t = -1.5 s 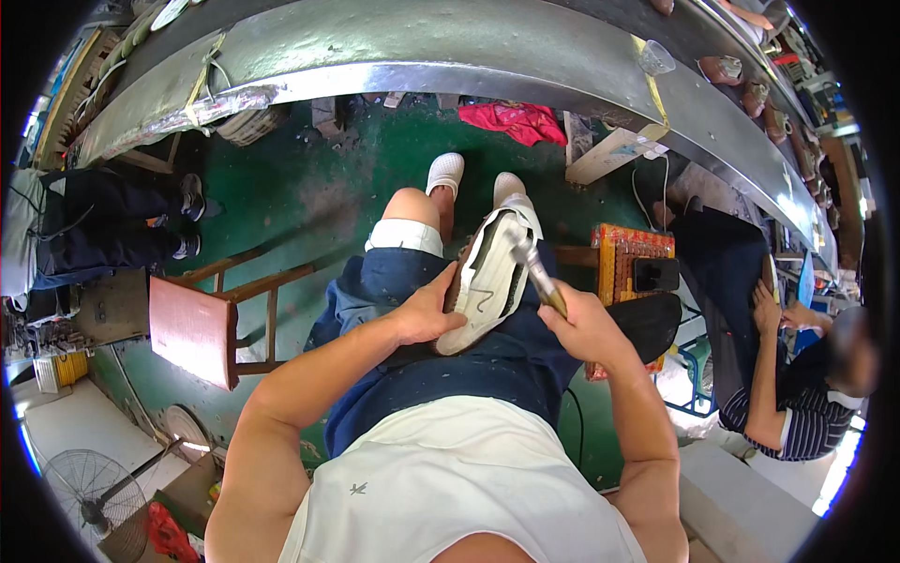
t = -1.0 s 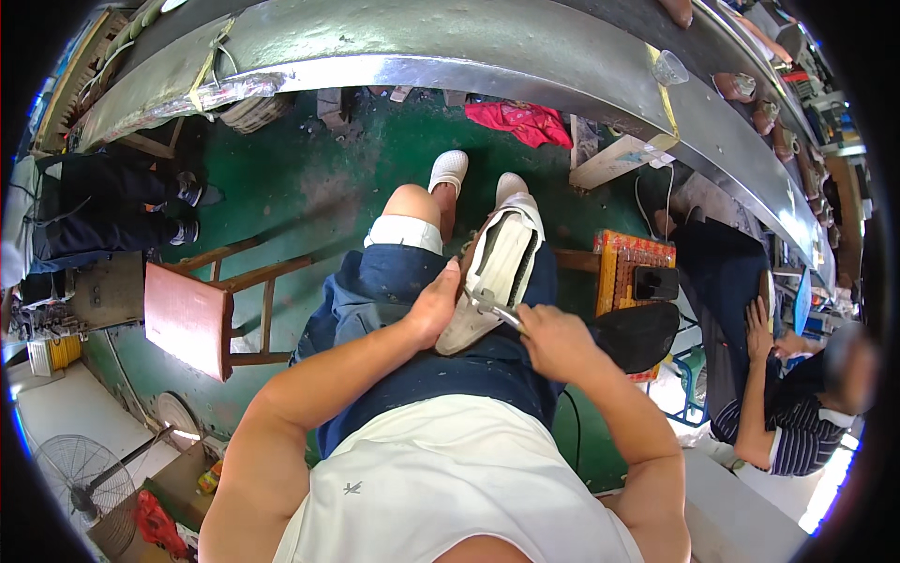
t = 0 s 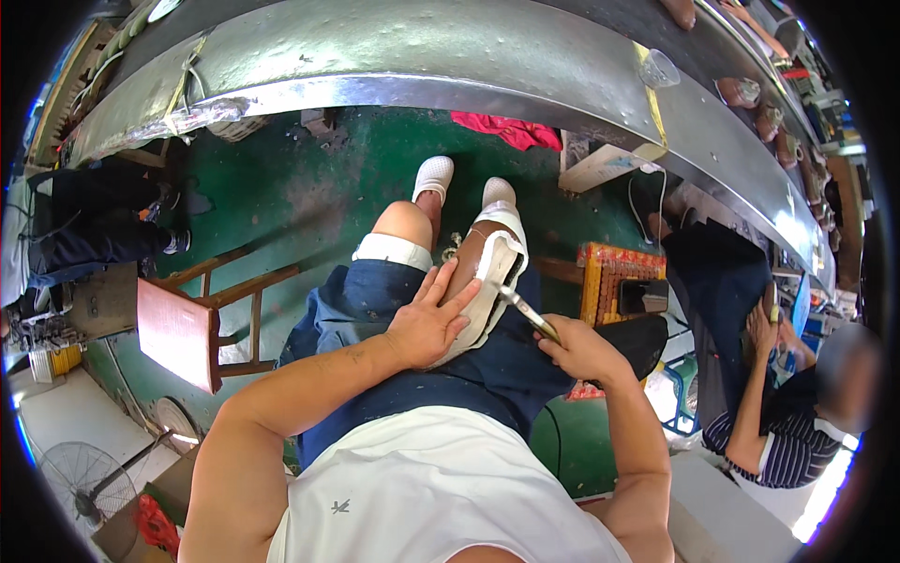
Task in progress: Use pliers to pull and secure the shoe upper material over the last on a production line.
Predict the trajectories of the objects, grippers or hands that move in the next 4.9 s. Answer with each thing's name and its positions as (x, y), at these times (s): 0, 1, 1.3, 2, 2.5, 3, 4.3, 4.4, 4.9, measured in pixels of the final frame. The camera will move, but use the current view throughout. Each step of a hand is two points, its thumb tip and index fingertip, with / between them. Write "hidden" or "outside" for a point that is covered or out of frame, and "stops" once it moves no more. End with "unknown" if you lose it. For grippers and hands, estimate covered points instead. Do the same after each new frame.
metal lasting pliers: (527, 311) (505, 300) (495, 310) (470, 352) (543, 337) (521, 337) (492, 304) (490, 307) (521, 284)
brown leather shoe on a last: (478, 290) (481, 292) (471, 298) (471, 297) (464, 278) (467, 296) (467, 293) (468, 294) (474, 296)
left hand: (463, 319)/(479, 281) (463, 336)/(477, 294) (446, 331)/(431, 284) (435, 368)/(431, 283) (416, 320)/(429, 240) (460, 302)/(462, 262) (465, 290)/(457, 247) (463, 291)/(467, 247) (470, 294)/(489, 269)
right hand: (541, 346)/(540, 334) (511, 321)/(519, 316) (504, 338)/(516, 338) (476, 373)/(488, 360) (538, 362)/(528, 354) (523, 377)/(522, 355) (477, 336)/(477, 334) (477, 335)/(475, 333) (523, 299)/(511, 307)

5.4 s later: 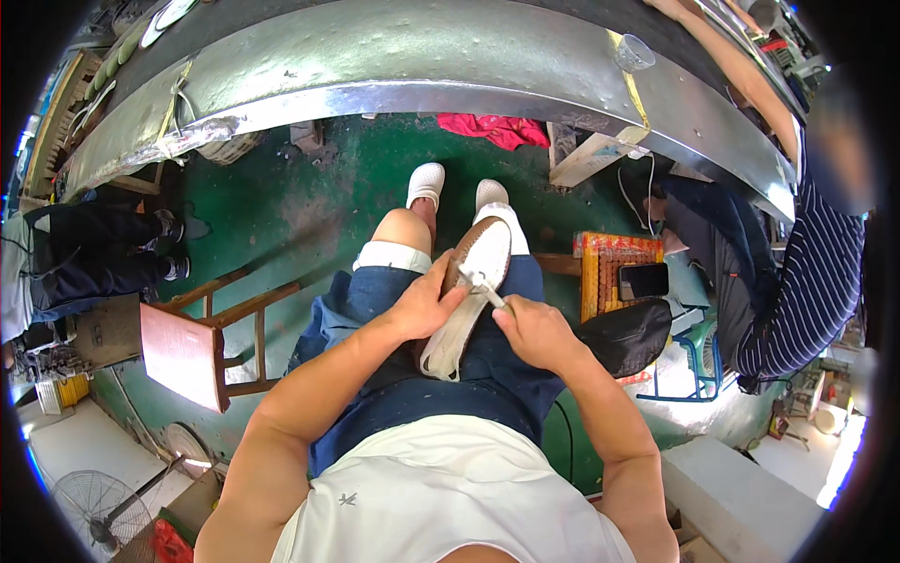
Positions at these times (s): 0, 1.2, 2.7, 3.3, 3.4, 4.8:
metal lasting pliers: (489, 293) (492, 348) (504, 335) (589, 254) (601, 235) outside
brown leather shoe on a last: (465, 296) (466, 296) (472, 297) (466, 285) (461, 281) outside
left hand: (465, 288)/(448, 249) (464, 319)/(453, 260) (454, 361)/(434, 292) (470, 267)/(467, 253) (467, 258)/(467, 245) (458, 188)/(485, 173)
right hand: (500, 311)/(506, 307) (503, 371)/(509, 367) (515, 366)/(518, 365) (575, 296)/(571, 297) (591, 281)/(585, 276) outside

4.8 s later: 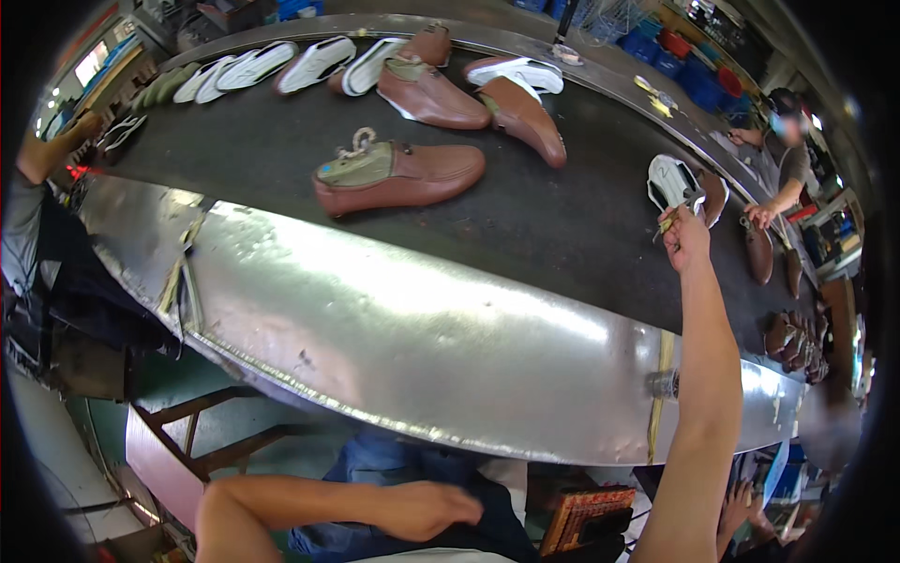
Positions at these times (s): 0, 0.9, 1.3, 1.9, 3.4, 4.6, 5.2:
metal lasting pliers: (671, 218) outside outside outside (406, 536) outside outside
brown leather shoe on a last: (675, 187) outside outside outside outside outside outside
left hand: (453, 515)/(480, 508) outside outside/(444, 525) outside/(437, 523) (365, 522)/(364, 500) outside outside
right hand: (681, 204)/(673, 206) outside outside outside (409, 550)/(416, 539) outside outside

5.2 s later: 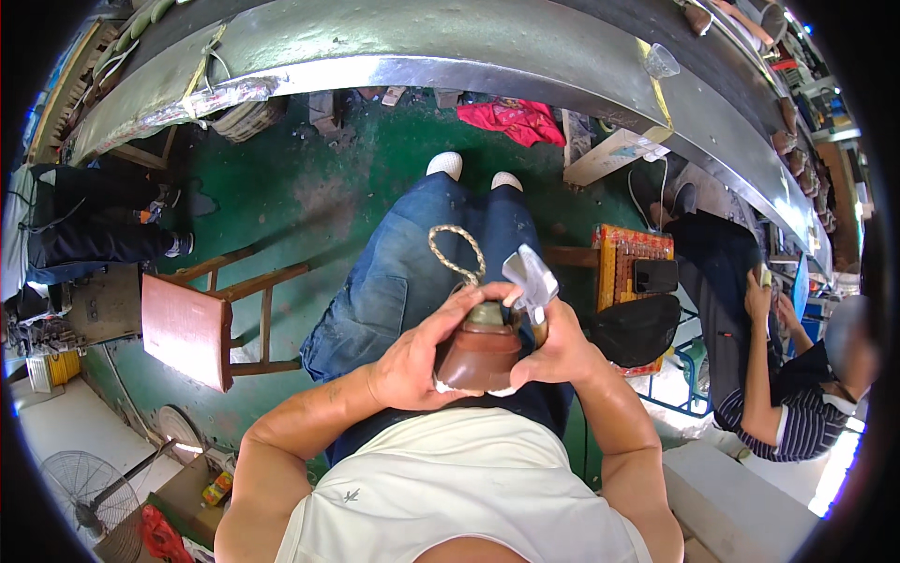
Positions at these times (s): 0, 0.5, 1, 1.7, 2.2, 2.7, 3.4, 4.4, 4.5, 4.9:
metal lasting pliers: (534, 293) (513, 269) (507, 253) (573, 230) (533, 312) (512, 309) (513, 313) (530, 293) (532, 294) (544, 313)
brown leather shoe on a last: (480, 349) (482, 343) (479, 321) (498, 259) (499, 287) (497, 288) (497, 289) (506, 286) (505, 286) (514, 285)
left hand: (478, 394)/(474, 308) (476, 380)/(490, 326) (480, 361)/(455, 276) (483, 259)/(475, 241) (481, 288)/(491, 272) (480, 335)/(476, 274) (463, 269)/(481, 275) (484, 292)/(484, 257) (484, 292)/(484, 256) (494, 307)/(514, 273)
right hand: (498, 367)/(504, 292) (482, 299)/(500, 267) (491, 288)/(485, 263) (558, 250)/(548, 256) (542, 343)/(542, 324) (546, 328)/(537, 301) (534, 342)/(536, 323) (552, 322)/(549, 287) (550, 323)/(548, 295) (555, 341)/(555, 333)

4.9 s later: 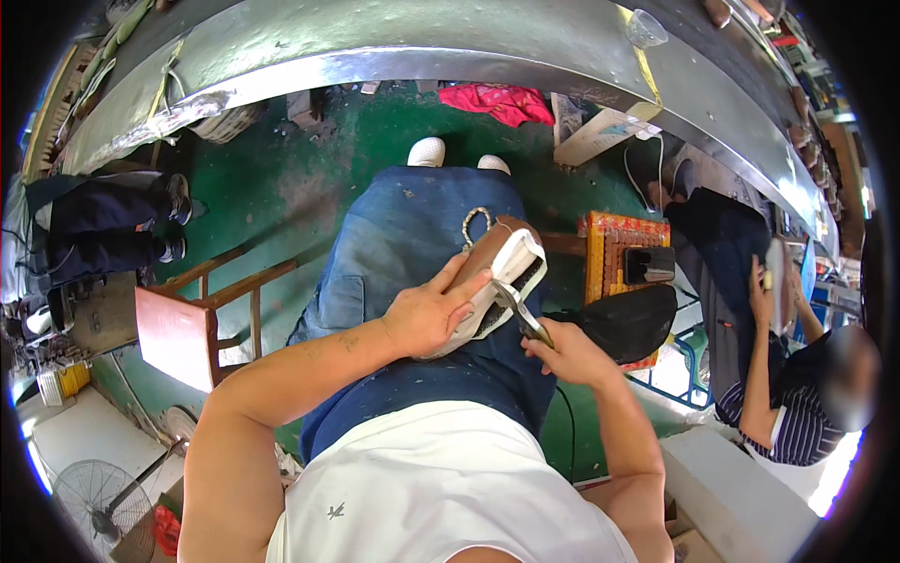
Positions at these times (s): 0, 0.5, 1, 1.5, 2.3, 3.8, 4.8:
metal lasting pliers: (522, 312) (512, 278) (510, 287) (474, 326) (563, 323) (513, 280) (492, 286)
brown leather shoe on a last: (485, 286) (483, 286) (484, 289) (482, 289) (492, 274) (477, 281) (454, 276)
left hand: (464, 309)/(485, 273) (470, 314)/(490, 274) (445, 321)/(440, 278) (445, 335)/(441, 281) (520, 242)/(496, 163) (459, 261)/(457, 255) (469, 238)/(470, 233)
right hand: (533, 343)/(534, 333) (518, 296)/(528, 284) (511, 320)/(516, 311) (476, 352)/(488, 336) (551, 346)/(546, 333) (524, 314)/(537, 303) (490, 304)/(479, 309)

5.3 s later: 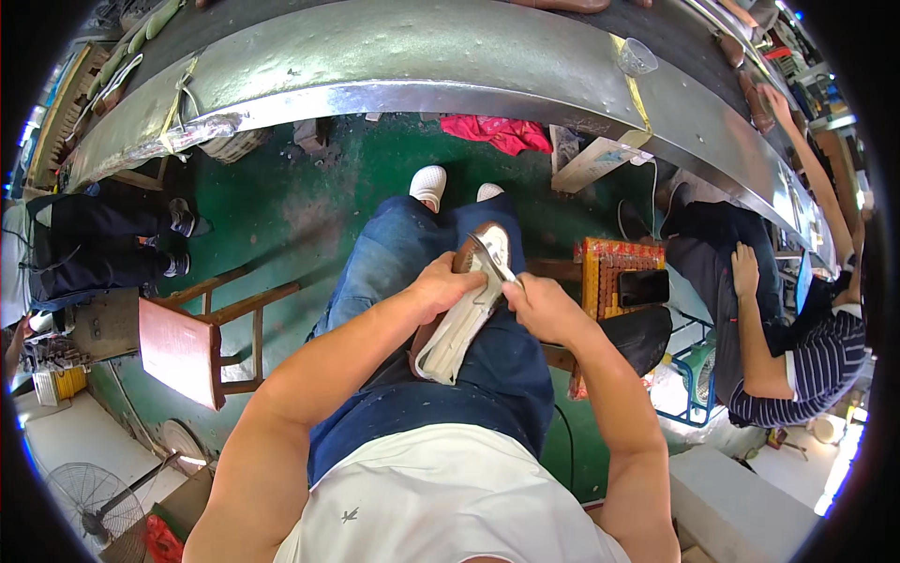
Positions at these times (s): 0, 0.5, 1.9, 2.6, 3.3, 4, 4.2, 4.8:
metal lasting pliers: (502, 270) (499, 330) (489, 361) (527, 317) (501, 346) stops
brown leather shoe on a last: (461, 304) (456, 301) (473, 302) (461, 294) (441, 150) (438, 104) (486, 4) outside
left hand: (483, 274)/(470, 269) (480, 272)/(473, 265) (457, 337)/(436, 282) (445, 330)/(438, 286) (377, 132)/(461, 133) (384, 94)/(449, 101) outside outside
right hand: (511, 285)/(518, 299) (509, 352)/(518, 352) (507, 383)/(517, 384) (527, 350)/(522, 362) (508, 365)/(520, 338) (656, 112)/(665, 100) (682, 124)/(696, 124) (687, 128)/(694, 126)

